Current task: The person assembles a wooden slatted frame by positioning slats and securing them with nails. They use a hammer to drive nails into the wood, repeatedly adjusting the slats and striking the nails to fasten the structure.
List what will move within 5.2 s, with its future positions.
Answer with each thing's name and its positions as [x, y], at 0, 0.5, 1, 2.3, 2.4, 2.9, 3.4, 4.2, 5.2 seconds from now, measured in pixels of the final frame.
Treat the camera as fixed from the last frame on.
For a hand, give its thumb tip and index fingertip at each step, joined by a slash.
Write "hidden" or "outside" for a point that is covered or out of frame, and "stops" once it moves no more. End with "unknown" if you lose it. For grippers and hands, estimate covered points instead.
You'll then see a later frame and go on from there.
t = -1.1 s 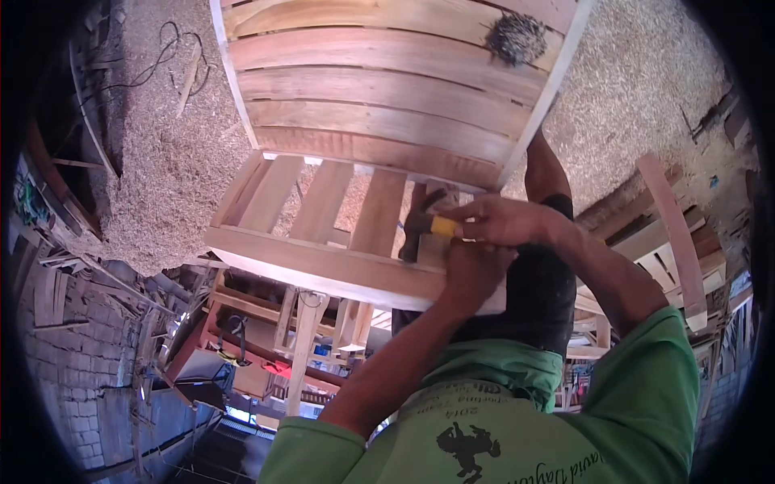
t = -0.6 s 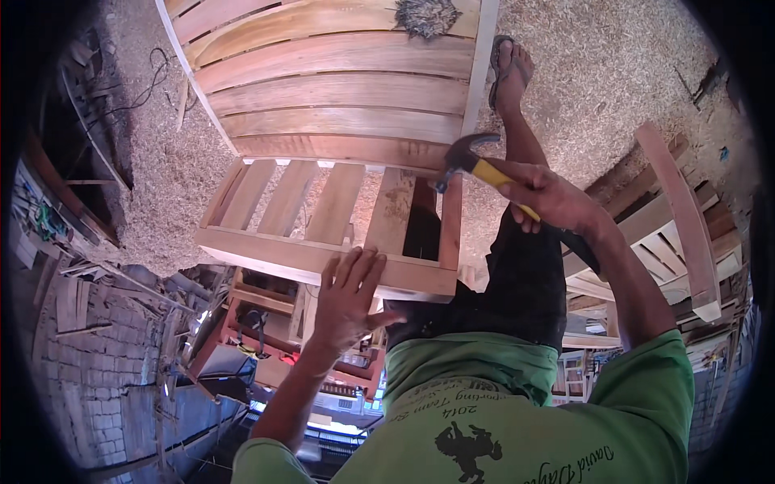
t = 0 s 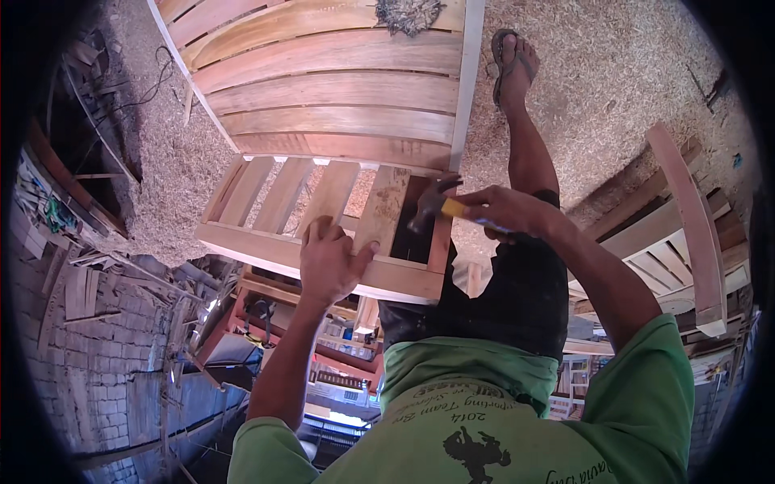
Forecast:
claw hammer with yellow and black handle: [460, 211] [460, 200] [454, 228] [455, 200] [456, 201] [474, 188] [461, 216] [457, 235] [513, 306]
left hand: [374, 247]/[349, 253] [366, 244]/[349, 254] [366, 244]/[351, 254] [360, 242]/[353, 250] [359, 243]/[352, 252] [359, 242]/[353, 250] [360, 242]/[354, 250] [360, 240]/[352, 247] [425, 281]/[430, 242]
right hand: [466, 215]/[454, 206] [464, 200]/[456, 195] [463, 219]/[455, 210] [463, 209]/[454, 202] [461, 220]/[455, 211] [472, 203]/[466, 193] [468, 216]/[457, 208] [463, 235]/[454, 222] [511, 303]/[523, 290]

